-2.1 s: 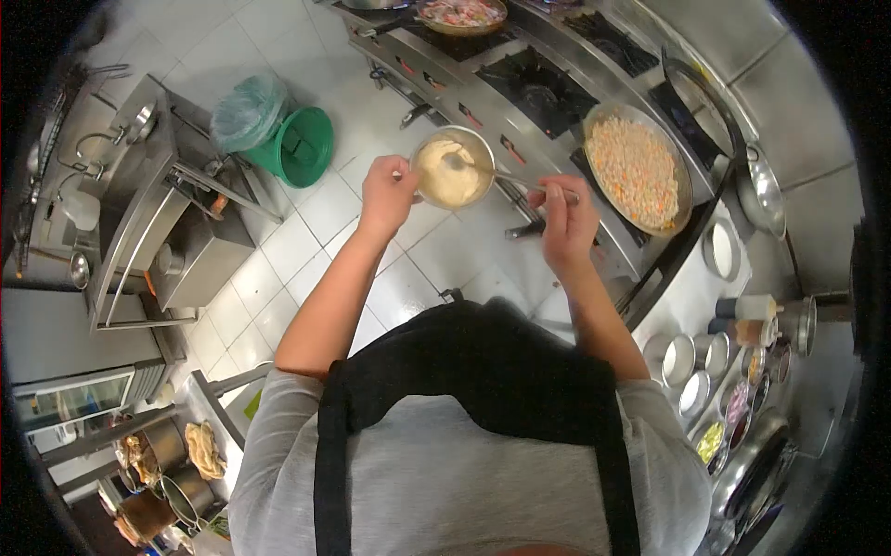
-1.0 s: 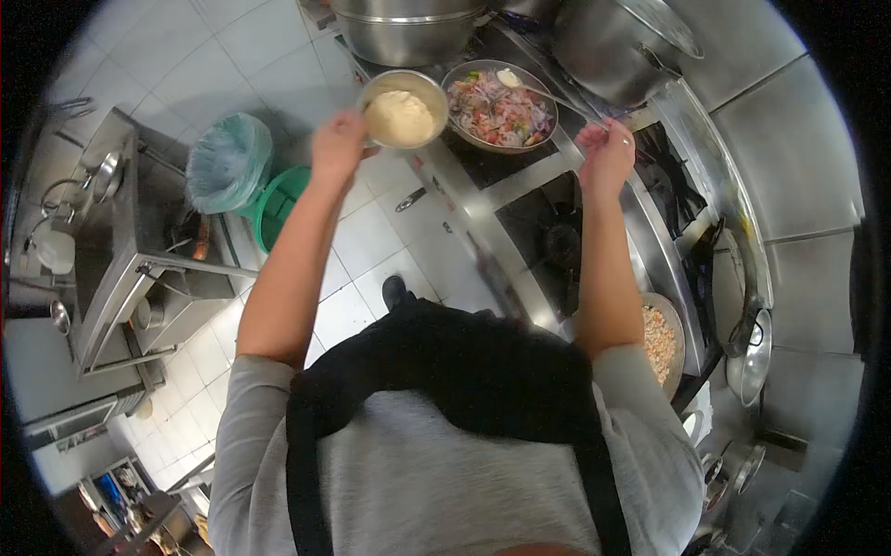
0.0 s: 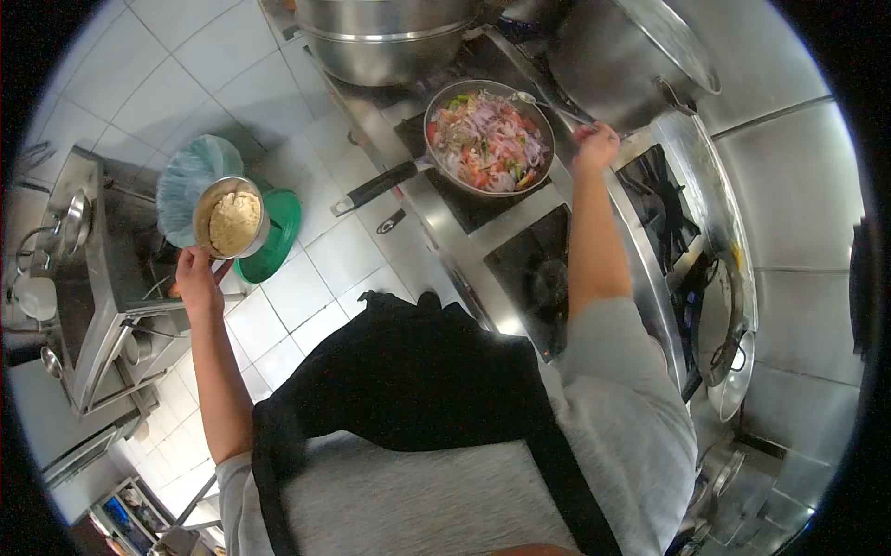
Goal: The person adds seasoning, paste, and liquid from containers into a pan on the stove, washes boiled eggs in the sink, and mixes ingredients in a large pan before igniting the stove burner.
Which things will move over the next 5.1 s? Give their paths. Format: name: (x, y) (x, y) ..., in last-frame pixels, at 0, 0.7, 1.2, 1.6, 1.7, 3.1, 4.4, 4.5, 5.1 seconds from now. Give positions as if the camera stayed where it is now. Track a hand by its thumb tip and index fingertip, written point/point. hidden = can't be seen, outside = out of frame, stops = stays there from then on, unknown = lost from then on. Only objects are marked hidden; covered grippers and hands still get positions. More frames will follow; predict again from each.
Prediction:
small steel pot of yellow paste: (231, 218) (257, 188) (266, 184) (335, 168) (340, 169) (300, 185) (276, 207) (275, 208) (287, 201)
long metal spoon: (553, 108) (580, 169) (563, 172) (404, 171) (398, 175) (557, 173) (545, 109) (553, 119) (543, 119)
left hand: (203, 244)/(206, 249) (221, 214)/(228, 217) (234, 207)/(233, 215) (297, 187)/(296, 191) (303, 187)/(301, 191) (270, 205)/(266, 212) (248, 233)/(245, 240) (248, 234)/(246, 240) (253, 227)/(251, 231)
right hand: (603, 126)/(599, 125) (629, 189)/(623, 187) (600, 173)/(592, 174) (459, 172)/(451, 166) (448, 176)/(439, 170) (598, 184)/(591, 182) (578, 112)/(573, 110) (589, 121)/(584, 119) (567, 117)/(568, 117)

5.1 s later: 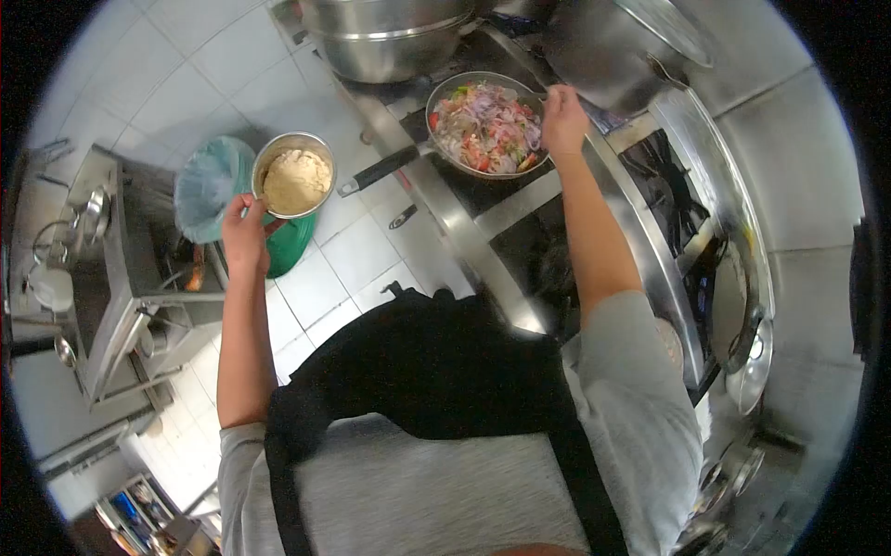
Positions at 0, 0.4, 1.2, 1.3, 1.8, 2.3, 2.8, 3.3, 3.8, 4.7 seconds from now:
small steel pot of yellow paste: (294, 175) (363, 198) (631, 523) (636, 503) (616, 544) hidden hidden hidden hidden hidden
long metal spoon: (532, 95) (499, 191) (625, 528) hidden hidden hidden hidden hidden hidden hidden
large clear plastic jug with yellow handle: hidden hidden hidden hidden outside outside outside outside outside (520, 283)
yellow screw cap: hidden hidden hidden hidden outside outside outside outside outside (476, 308)
left hand: (262, 198)/(260, 202) (318, 200)/(316, 199) (632, 512)/(633, 509) (637, 493)/(637, 490) (606, 543)/(616, 539) outside outside outside (284, 513)/(281, 490) (505, 284)/(511, 299)
right hand: (554, 91)/(556, 92) (563, 213)/(562, 202) outside outside outside outside outside outside outside (490, 194)/(509, 184)

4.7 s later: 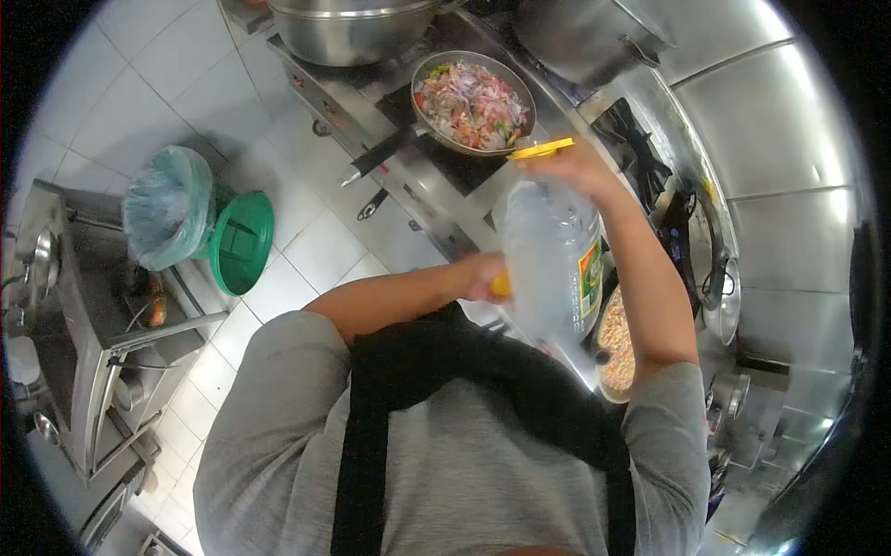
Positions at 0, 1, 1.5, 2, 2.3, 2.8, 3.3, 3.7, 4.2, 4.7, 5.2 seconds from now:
large clear plastic jug with yellow handle: (550, 253) (544, 216) (542, 212) (546, 197) (543, 183) (527, 176) (519, 170) (505, 159) (498, 147) (504, 169) (528, 212)
yellow screw cap: (500, 284) (507, 269) (508, 268) (510, 244) (511, 233) (497, 232) (488, 222) (477, 212) (470, 199) (476, 225) (491, 261)
left hand: (528, 256)/(533, 270) (527, 241)/(527, 260) (525, 243)/(526, 260) (529, 219)/(534, 235) (530, 205)/(536, 221) (515, 203)/(524, 218) (504, 192)/(512, 210) (492, 183)/(500, 199) (484, 172)/(492, 187) (490, 197)/(496, 212) (505, 237)/(509, 253)
right hand: (527, 170)/(534, 160) (507, 148)/(514, 149) (502, 140)/(509, 142) (511, 131)/(517, 132) (505, 117)/(508, 117) (479, 111)/(484, 110) (472, 107)/(483, 105) (452, 95)/(460, 91) (439, 86)/(449, 84) (444, 105)/(464, 103) (486, 140)/(492, 137)

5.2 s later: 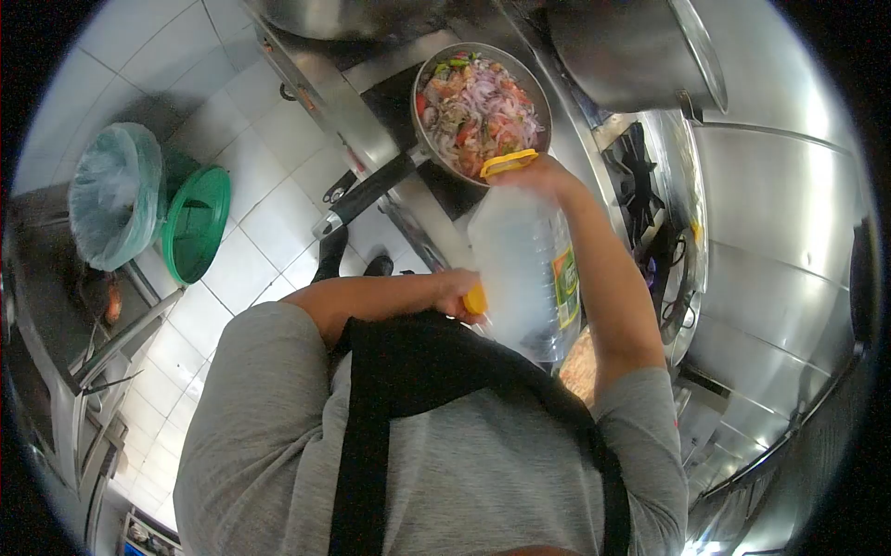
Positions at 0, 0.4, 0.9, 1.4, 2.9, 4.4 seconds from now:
large clear plastic jug with yellow handle: (525, 268) (547, 261) (571, 233) (580, 194) (570, 202) (526, 192)
yellow screw cap: (473, 299) (496, 293) (523, 266) (534, 230) (524, 241) (482, 240)
left hand: (492, 279)/(494, 297) (518, 274)/(517, 292) (543, 251)/(542, 266) (555, 209)/(556, 230) (546, 219)/(546, 243) (501, 216)/(506, 235)
right hand: (498, 184)/(502, 172) (533, 181)/(531, 173) (555, 152)/(554, 151) (554, 112)/(555, 114) (543, 123)/(542, 118) (481, 103)/(487, 100)

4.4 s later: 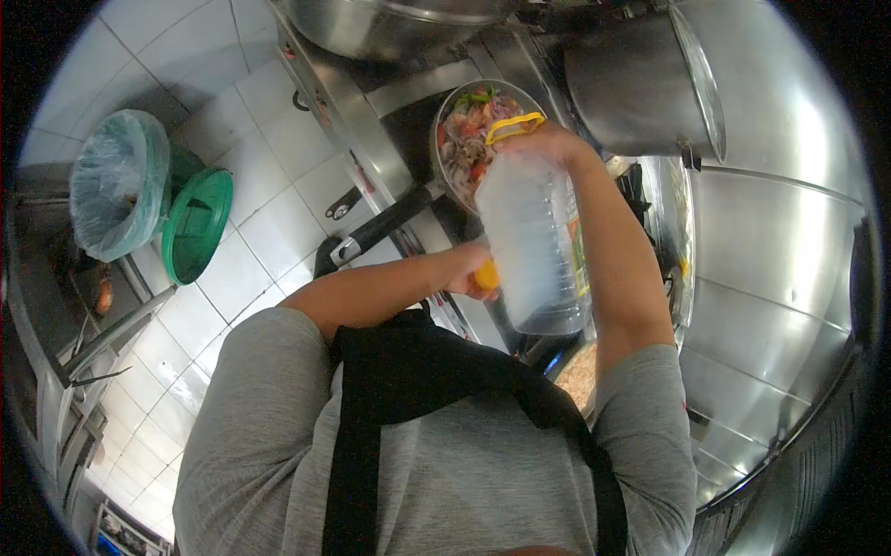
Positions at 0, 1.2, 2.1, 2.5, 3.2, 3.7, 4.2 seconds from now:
large clear plastic jug with yellow handle: (532, 234) (529, 278) (541, 264) (541, 291) (562, 277) (569, 262) (567, 255)
yellow screw cap: (486, 274) (482, 311) (493, 297) (495, 318) (514, 304) (522, 291) (522, 287)
left hand: (505, 253)/(509, 271) (500, 289)/(500, 310) (515, 277)/(515, 296) (520, 298)/(520, 315) (533, 289)/(531, 305) (539, 277)/(538, 289) (539, 270)/(539, 285)
right hand: (501, 147)/(505, 142) (503, 197)/(505, 188) (521, 185)/(522, 177) (528, 214)/(531, 206) (553, 200)/(552, 197) (564, 187)/(562, 183) (559, 175)/(554, 171)

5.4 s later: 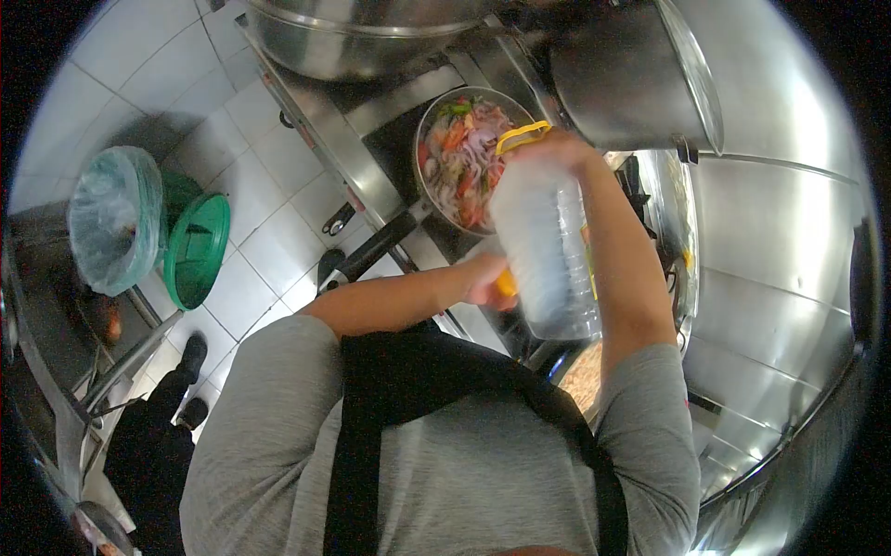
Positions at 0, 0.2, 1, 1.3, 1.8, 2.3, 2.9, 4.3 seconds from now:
large clear plastic jug with yellow handle: (543, 242) (538, 259) (551, 426) (455, 475) (358, 536) outside outside hidden
yellow screw cap: (507, 282) (499, 298) (448, 394) (470, 540) outside outside outside hidden
left hand: (522, 256)/(528, 272) (516, 272)/(521, 291) (467, 403)/(480, 369) (474, 533)/(492, 539) outside outside outside (357, 532)/(352, 525)
right hand: (512, 158)/(512, 152) (508, 180)/(514, 170) (560, 442)/(588, 398) (454, 521)/(452, 492) outside outside outside (568, 512)/(571, 508)

